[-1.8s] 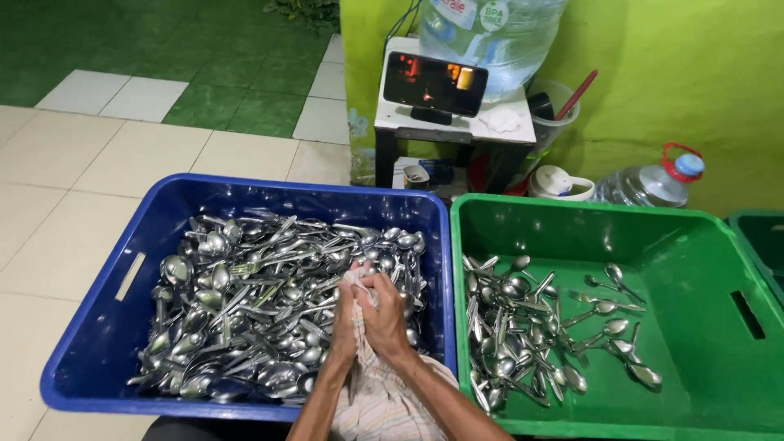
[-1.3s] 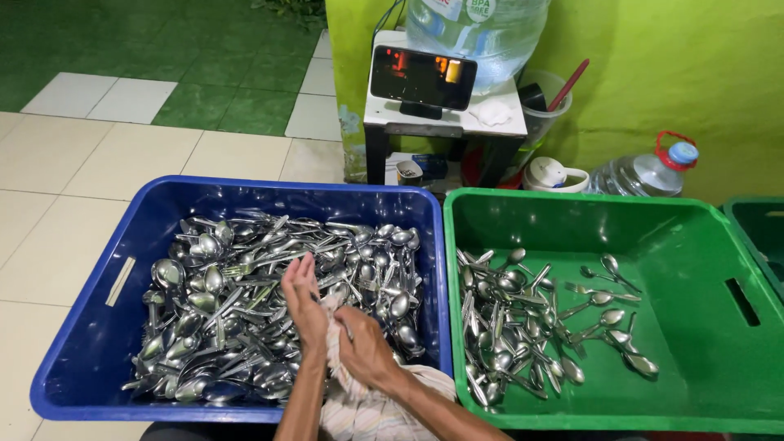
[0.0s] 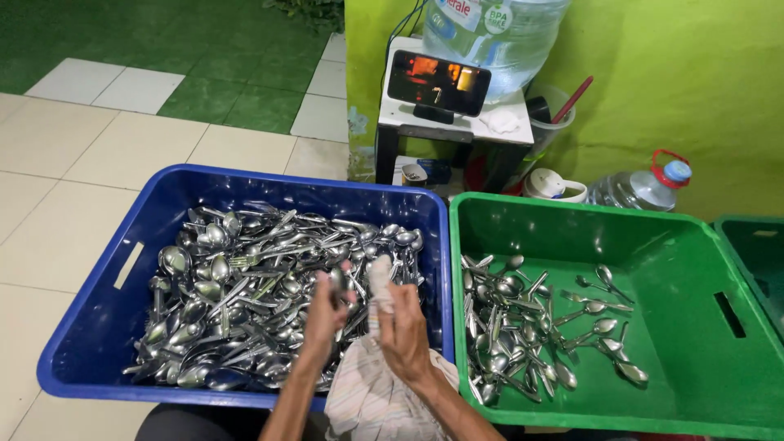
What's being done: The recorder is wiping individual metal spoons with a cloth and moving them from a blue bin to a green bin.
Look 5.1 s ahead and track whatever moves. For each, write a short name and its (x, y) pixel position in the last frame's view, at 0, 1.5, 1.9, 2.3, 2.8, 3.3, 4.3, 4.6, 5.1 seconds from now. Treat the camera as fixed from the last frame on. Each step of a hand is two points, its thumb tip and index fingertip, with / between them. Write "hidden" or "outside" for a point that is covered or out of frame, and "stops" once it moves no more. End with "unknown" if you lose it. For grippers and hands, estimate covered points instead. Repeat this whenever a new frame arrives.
striped white cloth: (380, 386) (371, 349) (404, 373) (461, 386) (423, 348) (421, 362) (480, 374) (526, 251) (430, 362)
metal spoon: hidden hidden hidden hidden hidden hidden (312, 312) (334, 289) (332, 306)
left hand: (323, 274)/(352, 271) (503, 322)/(499, 294) (399, 349)/(384, 348) (423, 345)/(422, 331) (348, 312)/(344, 310) (357, 307)/(349, 307) (303, 324)/(306, 337) (319, 321)/(333, 329) (330, 315)/(339, 326)
right hand: (379, 306)/(376, 293) (411, 293)/(395, 288) (422, 302)/(415, 288) (443, 354)/(447, 336) (428, 254)/(441, 246) (419, 260)/(426, 260) (522, 343)/(520, 316) (564, 216)/(580, 209) (362, 298)/(340, 278)

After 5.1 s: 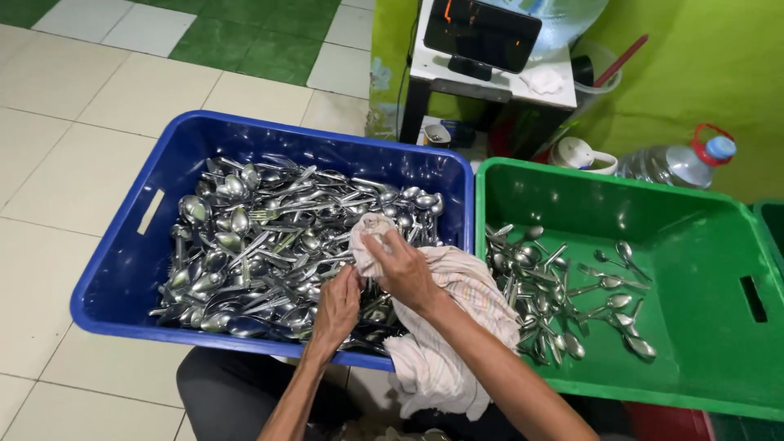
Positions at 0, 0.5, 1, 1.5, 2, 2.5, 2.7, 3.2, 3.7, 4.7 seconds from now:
striped white cloth: (447, 325) (451, 328) (435, 336) (439, 332) (434, 326) (428, 335) (445, 329) (440, 345) (447, 330) (438, 342)
metal spoon: (355, 266) (359, 267) (367, 246) (370, 262) (384, 249) (417, 224) (424, 212) (367, 258) (362, 253) (353, 245)
left hand: (353, 274)/(362, 285) (353, 280)/(364, 289) (354, 277)/(362, 281) (361, 277)/(366, 289) (365, 274)/(372, 287) (409, 287)/(379, 285) (457, 335)/(428, 353) (363, 228)/(381, 226) (352, 231)/(374, 236) (337, 216)/(360, 231)
right hand: (383, 260)/(363, 239) (385, 258)/(366, 241) (411, 235)/(415, 229) (398, 248)/(391, 238) (422, 220)/(414, 214) (411, 226)/(404, 229) (421, 220)/(409, 239) (365, 274)/(379, 290) (362, 283)/(361, 268) (373, 273)/(373, 291)

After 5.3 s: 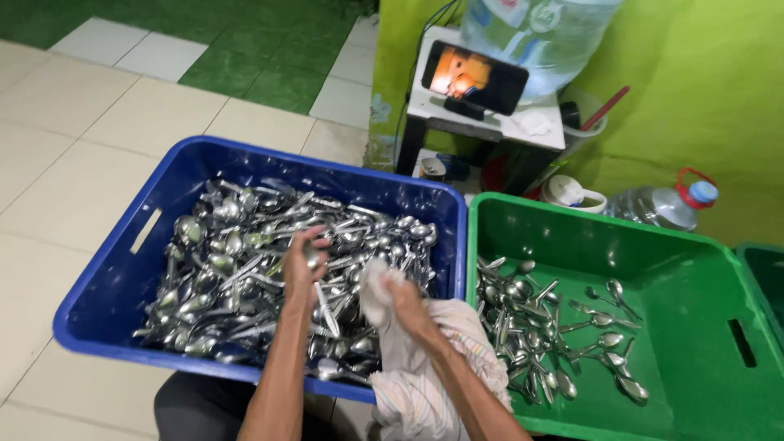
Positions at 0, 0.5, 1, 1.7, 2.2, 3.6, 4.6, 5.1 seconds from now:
metal spoon: (318, 284) hidden hidden hidden (325, 267) hidden (379, 266) (370, 316)
left hand: (295, 231)/(320, 228) (357, 238)/(393, 246) (348, 242)/(360, 227) (371, 251)/(366, 226) (296, 244)/(308, 239) (370, 278)/(376, 289) (370, 283)/(373, 262) (378, 257)/(375, 243)
right hand: (370, 282)/(361, 294) (373, 275)/(372, 263) (370, 270)/(370, 259) (371, 264)/(370, 260) (345, 303)/(341, 296) (381, 275)/(373, 260) (404, 252)/(400, 242) (368, 277)/(368, 284)

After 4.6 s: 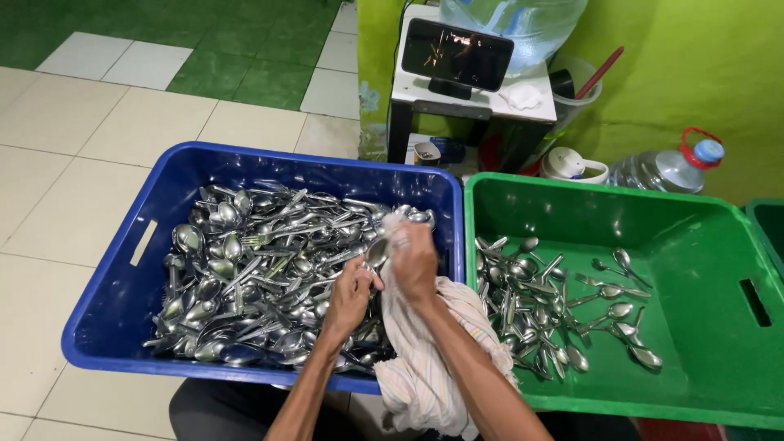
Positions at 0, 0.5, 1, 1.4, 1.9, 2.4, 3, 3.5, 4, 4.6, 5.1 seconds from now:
striped white cloth: (435, 355) (434, 356) (437, 353) (441, 349) (434, 357) (442, 362) (451, 371) (437, 360) (443, 364) (439, 360) (441, 354)
metal spoon: (374, 260) (367, 310) (355, 281) (339, 278) (318, 275) (312, 267) (473, 277) hidden hidden hidden hidden
metal spoon: hidden hidden hidden hidden hidden hidden hidden hidden hidden (347, 243) (353, 268)
left hand: (366, 277)/(367, 257) (370, 250)/(367, 237) (333, 240)/(343, 227) (323, 237)/(344, 236) (288, 241)/(308, 241) (304, 245)/(298, 236) (460, 254)/(464, 243) (445, 249)/(444, 237) (408, 274)/(406, 272) (329, 259)/(332, 266) (350, 276)/(353, 287)
right hand: (397, 244)/(393, 234) (362, 272)/(362, 278) (379, 252)/(380, 261) (357, 300)/(353, 289) (352, 315)/(356, 321) (353, 303)/(354, 312) (352, 321)/(355, 314) (347, 320)/(350, 306) (349, 310)/(355, 305) (382, 272)/(379, 273) (363, 268)/(364, 265)

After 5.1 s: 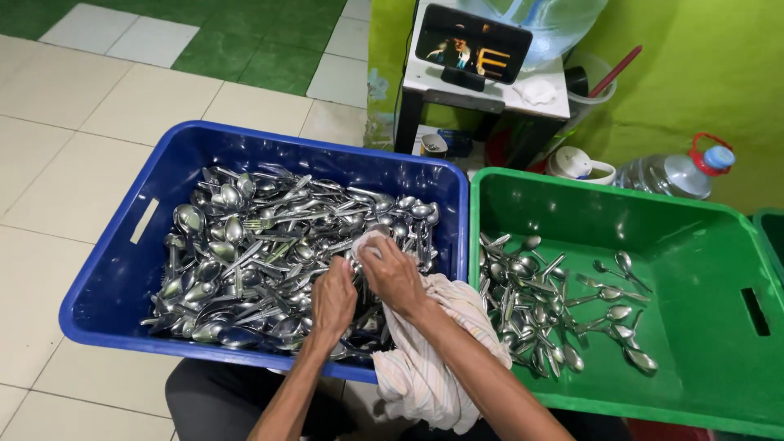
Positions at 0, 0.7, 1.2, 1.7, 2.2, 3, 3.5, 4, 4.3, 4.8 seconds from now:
metal spoon: (352, 260) (364, 263) (370, 256) (379, 247) (355, 260) (348, 271) (345, 277) (340, 265) (326, 255) (340, 259)
left hand: (349, 267)/(352, 279) (352, 268)/(357, 284) (349, 276)/(354, 292) (361, 276)/(368, 291) (363, 242)/(375, 233) (342, 238)/(366, 238) (324, 233)/(346, 234) (325, 233)/(345, 241) (308, 228)/(331, 238) (323, 230)/(342, 237)
right hand: (362, 260)/(363, 257) (379, 247)/(381, 248) (425, 222)/(417, 222) (383, 242)/(385, 234) (349, 276)/(364, 293) (360, 269)/(346, 264) (369, 276)/(370, 272) (347, 283)/(345, 289) (357, 280)/(354, 290) (347, 282)/(350, 283)

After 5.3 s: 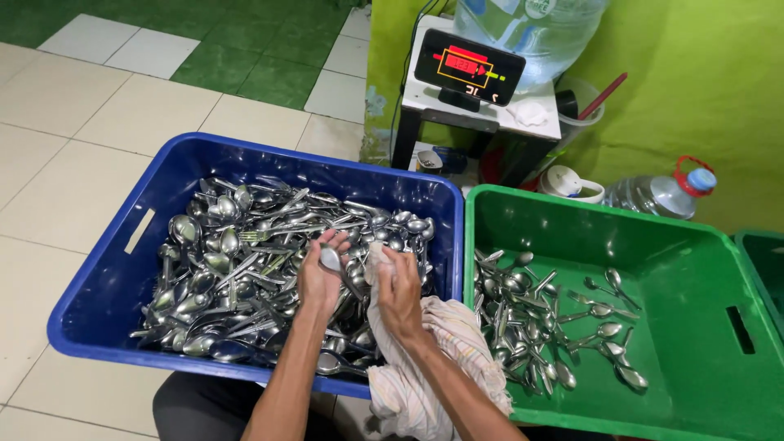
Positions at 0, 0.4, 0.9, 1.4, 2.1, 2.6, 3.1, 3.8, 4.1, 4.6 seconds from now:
metal spoon: (339, 269) (336, 273) (332, 278) (328, 282) (331, 280) (347, 294) (365, 310) (335, 277) (339, 279) hidden
left hand: (315, 240)/(334, 230) (359, 246)/(380, 241) (318, 252)/(342, 249) (309, 254)/(319, 254) (311, 244)/(337, 244) (353, 251)/(379, 260) (358, 263)/(371, 256) (315, 245)/(340, 237) (323, 247)/(351, 248) (370, 265)/(388, 271)
right hand: (382, 266)/(379, 251) (367, 269)/(363, 256) (344, 291)/(334, 282) (340, 311)/(335, 294) (377, 287)/(364, 274) (367, 271)/(360, 267) (373, 261)/(365, 258) (341, 319)/(345, 316) (377, 284)/(367, 277) (387, 258)/(386, 255)

